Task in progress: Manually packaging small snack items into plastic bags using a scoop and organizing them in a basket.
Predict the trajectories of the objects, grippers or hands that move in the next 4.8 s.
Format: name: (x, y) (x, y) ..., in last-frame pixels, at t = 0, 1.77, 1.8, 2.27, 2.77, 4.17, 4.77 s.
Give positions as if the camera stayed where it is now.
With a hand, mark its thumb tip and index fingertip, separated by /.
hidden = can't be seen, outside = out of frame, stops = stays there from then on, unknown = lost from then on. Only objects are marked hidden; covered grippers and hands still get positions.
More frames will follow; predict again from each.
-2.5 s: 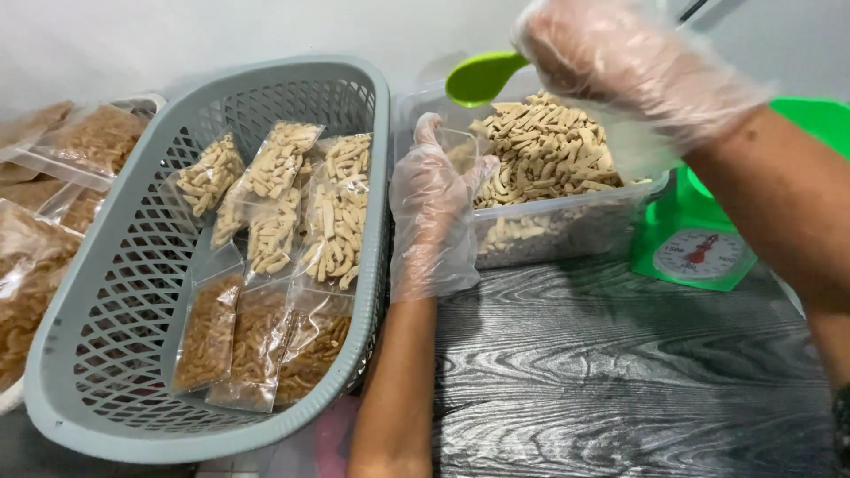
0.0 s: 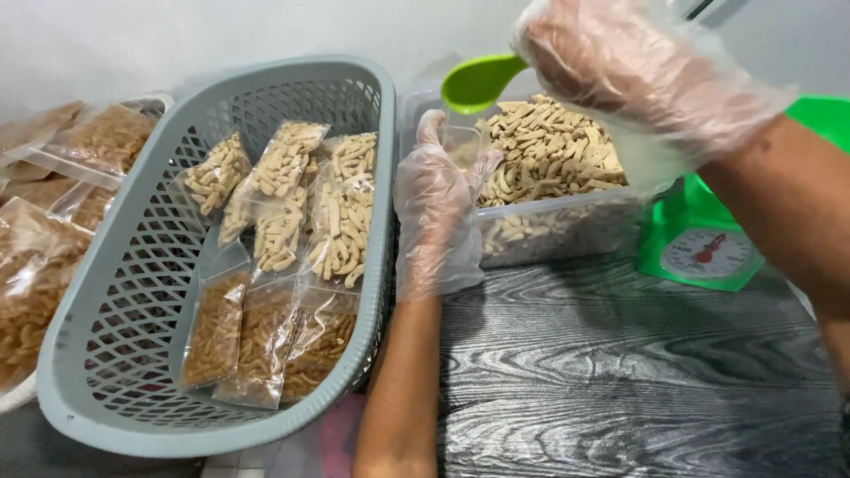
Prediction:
clear bag of pale snack sticks: (460, 167) (467, 170) (468, 170) (473, 166) (453, 156) (562, 140) (653, 165)
left hand: (505, 156)/(449, 115) (509, 161)/(453, 116) (511, 162)/(455, 117) (516, 164)/(461, 118) (500, 141)/(447, 106) (622, 204)/(542, 82) (718, 222)/(675, 117)

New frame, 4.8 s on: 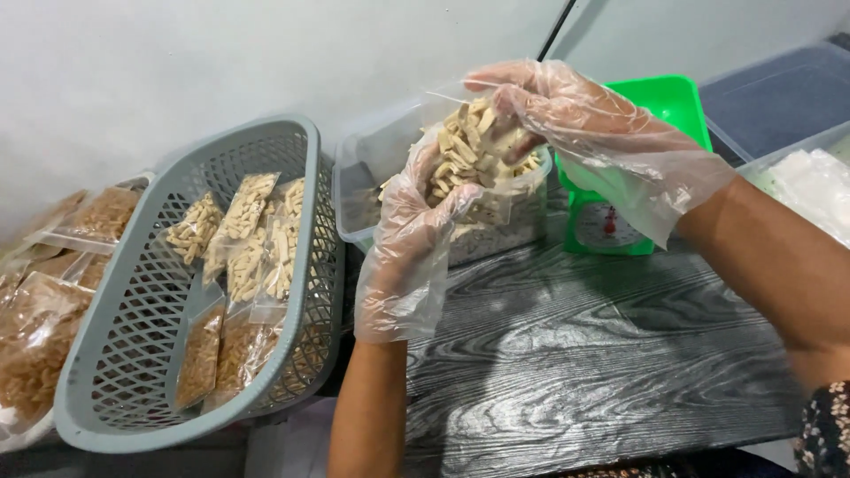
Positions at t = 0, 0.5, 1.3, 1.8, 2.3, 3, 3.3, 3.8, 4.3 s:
green plastic scoop: hidden hidden hidden (436, 197) (436, 197) (419, 226) (414, 235) (406, 201) (411, 238)
clear bag of pale snack sticks: (467, 157) (461, 185) (415, 206) (424, 217) (421, 214) (390, 224) (370, 262) (374, 294) (370, 290)
left hand: (476, 190)/(466, 119) (438, 179)/(438, 137) (454, 217)/(358, 145) (406, 204)/(375, 159) (432, 220)/(383, 161) (426, 224)/(336, 185) (410, 244)/(334, 212) (407, 282)/(340, 247) (405, 282)/(334, 245)
right hand: (497, 92)/(468, 82) (468, 139)/(491, 148) (419, 190)/(438, 188) (422, 175)/(437, 180) (422, 165)/(440, 174) (390, 208)/(400, 212) (417, 190)/(422, 182) (429, 191)/(430, 192) (429, 203)/(431, 208)

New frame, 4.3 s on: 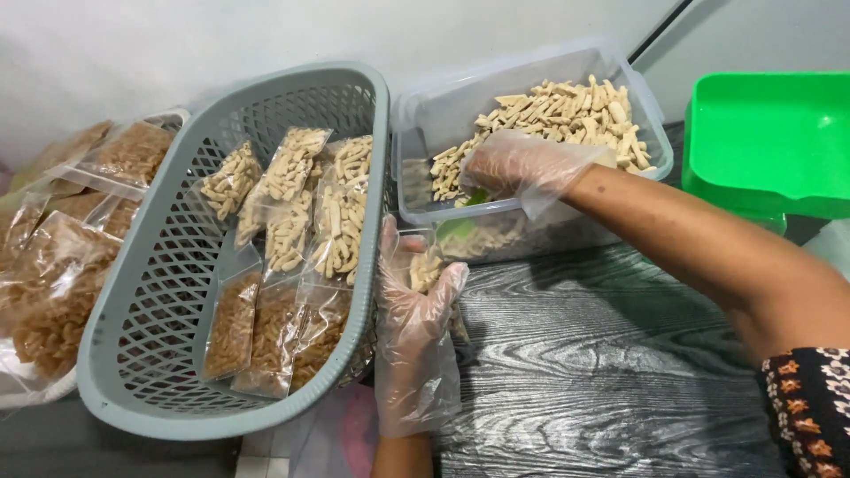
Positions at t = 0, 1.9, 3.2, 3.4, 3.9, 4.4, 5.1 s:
green plastic scoop: (464, 219) outside (478, 202) stops
clear bag of pale snack sticks: (428, 276) (450, 111) (533, 255) (543, 276) (543, 300) (548, 309) (545, 309)
left hand: (469, 273)/(392, 221) (495, 97)/(398, 47) (571, 285)/(484, 201) (596, 316)/(554, 227) (597, 327)/(583, 276) (583, 328)/(583, 295) (558, 316)/(548, 279)
right hand: (491, 184)/(491, 190) outside (566, 241)/(553, 239) (570, 267)/(546, 242) (573, 282)/(571, 275) (576, 316)/(578, 309) (590, 286)/(565, 242)

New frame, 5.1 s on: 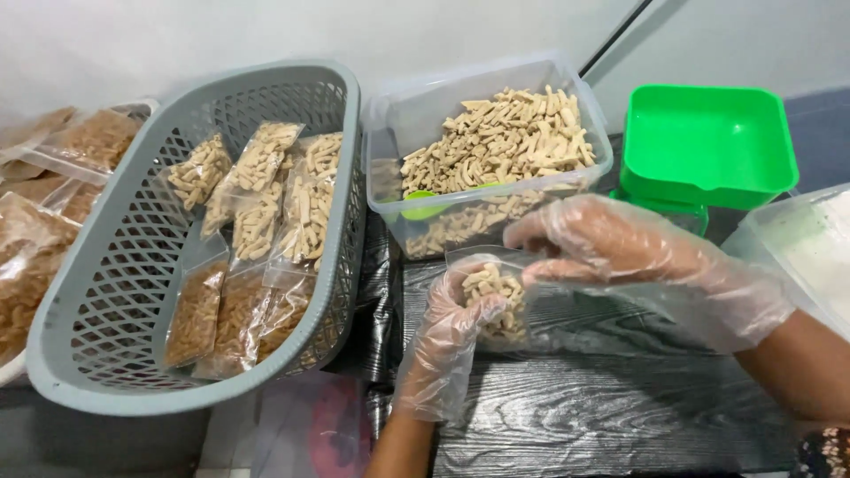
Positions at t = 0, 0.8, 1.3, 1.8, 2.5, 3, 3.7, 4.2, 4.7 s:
clear bag of pale snack sticks: (493, 297) (732, 80) (708, 147) (703, 156) (734, 110) (589, 263) (513, 331) (518, 328) (519, 336)
left hand: (502, 301)/(494, 268) (527, 298)/(526, 275) (520, 302)/(518, 281) (516, 301)/(515, 280) (518, 301)/(516, 281) (503, 282)/(509, 274) (495, 296)/(491, 271) (496, 289)/(503, 272) (504, 279)/(515, 281)
right hand: (526, 269)/(509, 233) outside/(847, 36) (781, 142)/(781, 156) (744, 212)/(782, 171) (832, 86)/(823, 99) (669, 212)/(670, 213) (525, 290)/(527, 294) (532, 286)/(539, 295) (533, 296)/(532, 297)

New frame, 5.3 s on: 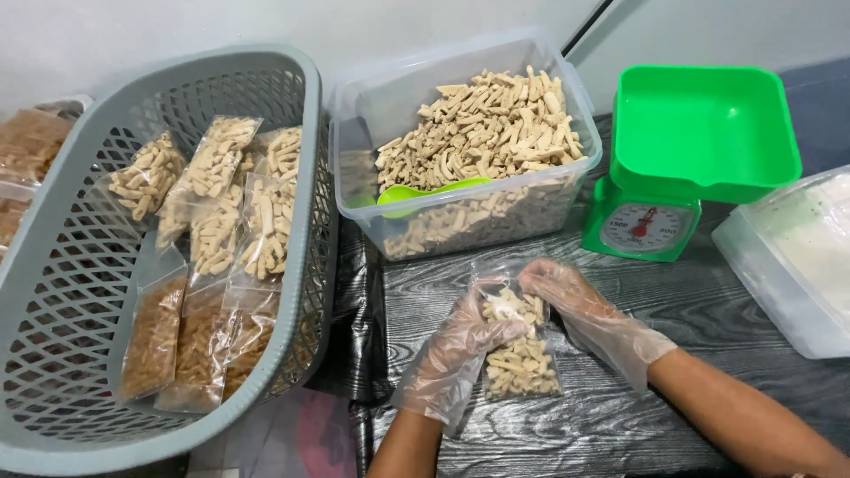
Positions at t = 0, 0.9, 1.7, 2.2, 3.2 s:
clear bag of pale snack sticks: (515, 337) (504, 319) (123, 212) (96, 255) (137, 273)
left hand: (528, 301)/(519, 279) (518, 338)/(505, 276) (199, 389)/(156, 371) (287, 362)/(248, 342) (378, 346)/(353, 318)
right hand: (525, 277)/(521, 278) (520, 315)/(511, 273) (250, 165)/(212, 107) (143, 193)/(112, 243) outside

